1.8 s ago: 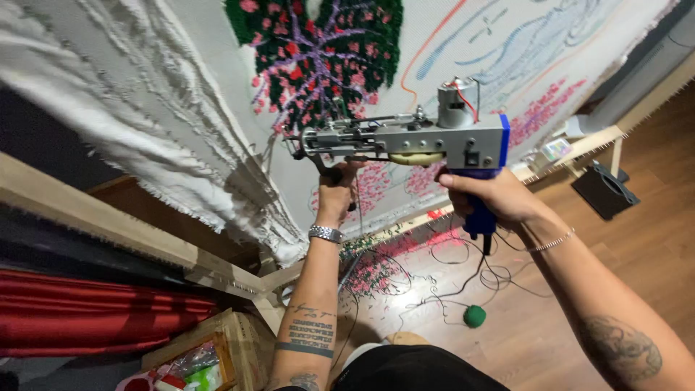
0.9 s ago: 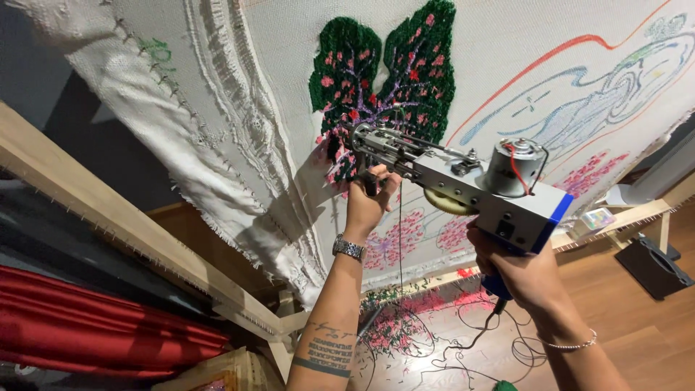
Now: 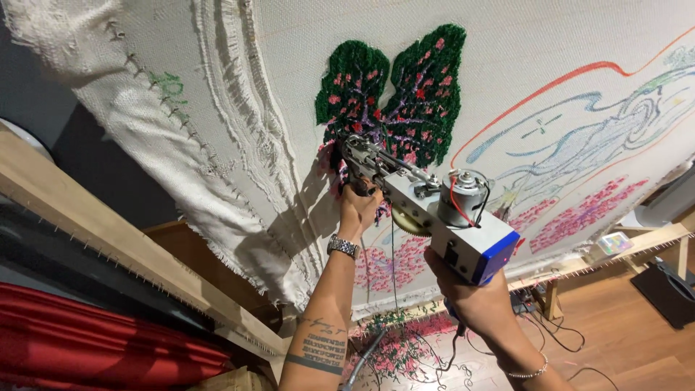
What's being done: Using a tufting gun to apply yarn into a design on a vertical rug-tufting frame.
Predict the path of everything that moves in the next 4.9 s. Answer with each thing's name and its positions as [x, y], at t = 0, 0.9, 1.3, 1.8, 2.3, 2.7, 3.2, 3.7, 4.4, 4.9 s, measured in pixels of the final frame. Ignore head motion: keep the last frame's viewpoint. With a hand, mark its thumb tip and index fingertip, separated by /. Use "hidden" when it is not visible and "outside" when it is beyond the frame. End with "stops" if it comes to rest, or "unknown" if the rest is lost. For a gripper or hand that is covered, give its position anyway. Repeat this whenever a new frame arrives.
silver and blue tufting gun: [434, 212] [477, 218] [483, 221] [462, 214] [437, 219] [435, 218] [473, 219] [470, 217] [436, 216] [422, 220]
left hand: [379, 189]/[374, 192] [410, 204]/[401, 211] [413, 211]/[408, 208] [405, 208]/[400, 207] [383, 198]/[381, 201] [380, 195]/[374, 197] [407, 202]/[408, 198] [412, 211]/[409, 209] [397, 204]/[390, 202] [371, 197]/[360, 191]
right hand: [429, 260]/[435, 255] [488, 285]/[486, 262] [495, 286]/[490, 267] [470, 272]/[468, 262] [442, 283]/[442, 266] [436, 271]/[439, 271] [478, 280]/[475, 265] [482, 284]/[477, 264] [441, 278]/[440, 263] [418, 275]/[416, 273]

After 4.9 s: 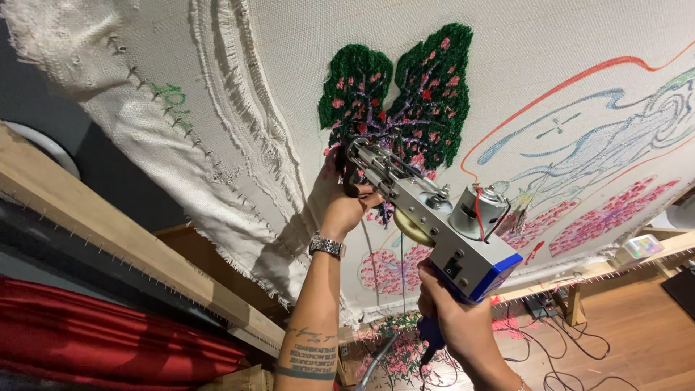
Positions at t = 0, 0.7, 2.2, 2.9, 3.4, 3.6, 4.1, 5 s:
silver and blue tufting gun: [432, 220] [451, 217] [449, 218] [435, 228] [459, 230] [483, 230] [500, 232] [440, 230]
left hand: [382, 197]/[371, 191] [390, 197]/[387, 193] [406, 204]/[402, 205] [385, 195]/[382, 197] [399, 203]/[395, 213] [417, 210]/[422, 205] [428, 214]/[423, 219] [390, 202]/[387, 210]
right hand: [425, 275]/[424, 274] [446, 276]/[441, 264] [457, 286]/[455, 269] [438, 300]/[436, 279] [470, 305]/[469, 285] [497, 302]/[487, 276] [514, 304]/[504, 279] [444, 296]/[441, 273]

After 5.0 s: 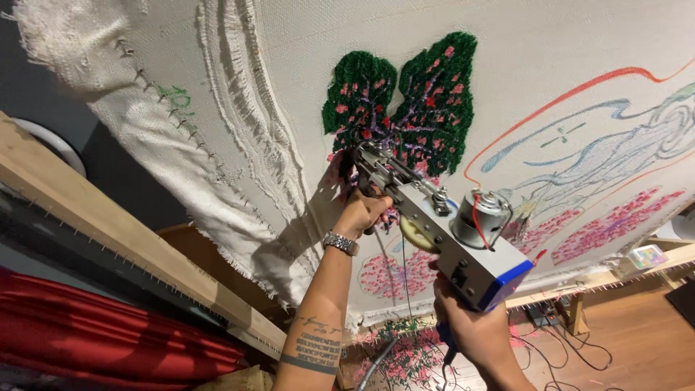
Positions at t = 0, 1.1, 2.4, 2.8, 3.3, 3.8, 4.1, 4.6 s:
silver and blue tufting gun: [438, 228] [477, 229] [546, 242] [544, 243] [549, 247] [546, 253] [558, 260] [576, 258]
left hand: [389, 200]/[386, 208] [409, 202]/[403, 204] [350, 137]/[348, 135] [351, 137]/[345, 134] [355, 144]/[347, 139] [348, 155]/[345, 152] [369, 155]/[349, 127] [402, 227]/[419, 207]
right hand: [440, 292]/[438, 270] [481, 293]/[479, 278] [545, 306]/[534, 283] [542, 310]/[535, 285] [547, 318]/[539, 290] [547, 322]/[540, 295] [563, 329]/[554, 298] [592, 327]/[577, 297]

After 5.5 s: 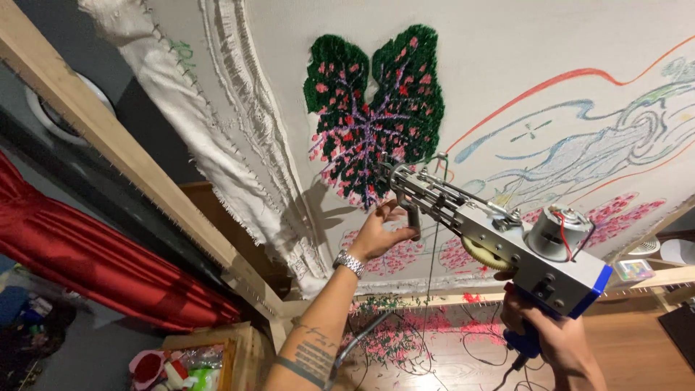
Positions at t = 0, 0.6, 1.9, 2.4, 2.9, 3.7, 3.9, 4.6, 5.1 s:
silver and blue tufting gun: [504, 242] [486, 236] [438, 199] [423, 194] [393, 211] [383, 198] [381, 197] [394, 199] [443, 206]
left hand: [417, 233]/[404, 204] [413, 218]/[408, 222] [370, 184]/[372, 184] [371, 179]/[370, 185] [337, 175]/[328, 188] [318, 155]/[303, 152] [317, 156]/[303, 153] [326, 160]/[313, 167] [386, 185]/[393, 186]
right hand: [516, 306]/[507, 287] [502, 296]/[494, 283] [441, 250]/[439, 235] [418, 243]/[419, 231] [380, 264]/[385, 251] [380, 257]/[381, 246] [380, 254]/[379, 243] [391, 255]/[393, 251] [439, 263]/[436, 249]

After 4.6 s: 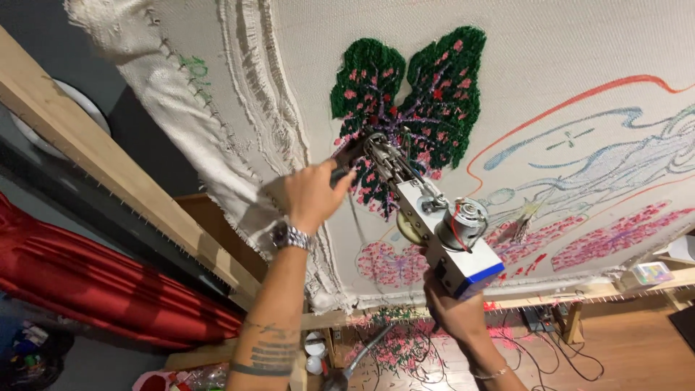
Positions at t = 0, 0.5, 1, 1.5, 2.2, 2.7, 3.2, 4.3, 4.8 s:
silver and blue tufting gun: [428, 215] [484, 224] [479, 223] [463, 216] [424, 216] [428, 217] [462, 223] [464, 221] [427, 216]
left hand: [352, 173]/[336, 181] [416, 199]/[421, 199] [421, 211]/[423, 212] [415, 207]/[417, 207] [364, 179]/[337, 185] [363, 178]/[342, 180] [397, 197]/[398, 196] [417, 208]/[419, 209] [383, 183]/[366, 188]
right hand: [426, 276]/[428, 271] [487, 288]/[481, 271] [489, 289]/[484, 272] [471, 282]/[464, 264] [420, 275]/[419, 262] [423, 279]/[420, 266] [470, 289]/[469, 271] [475, 283]/[468, 267] [433, 274]/[435, 254]

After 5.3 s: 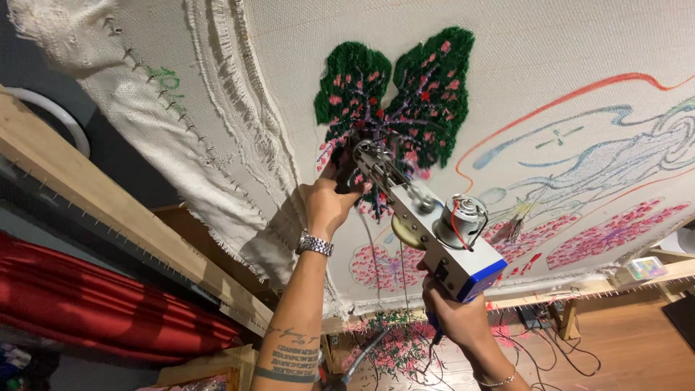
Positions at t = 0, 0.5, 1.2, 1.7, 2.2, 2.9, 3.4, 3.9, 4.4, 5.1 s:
silver and blue tufting gun: [426, 220] [431, 226] [495, 231] [481, 226] [470, 223] [428, 218] [434, 223] [457, 221] [492, 235] [470, 224]
left hand: [368, 187]/[346, 190] [372, 186]/[356, 184] [426, 211]/[425, 214] [420, 220]/[417, 219] [417, 220]/[414, 218] [383, 187]/[372, 179] [380, 189]/[375, 187] [397, 203]/[397, 195] [428, 218]/[427, 219] [419, 217]/[415, 218]
right hand: [428, 288]/[427, 276] [433, 293]/[435, 281] [508, 305]/[500, 281] [492, 298]/[485, 277] [482, 293]/[472, 269] [430, 285]/[424, 266] [430, 285]/[425, 271] [466, 292]/[463, 275] [504, 310]/[496, 287] [482, 292]/[471, 272]

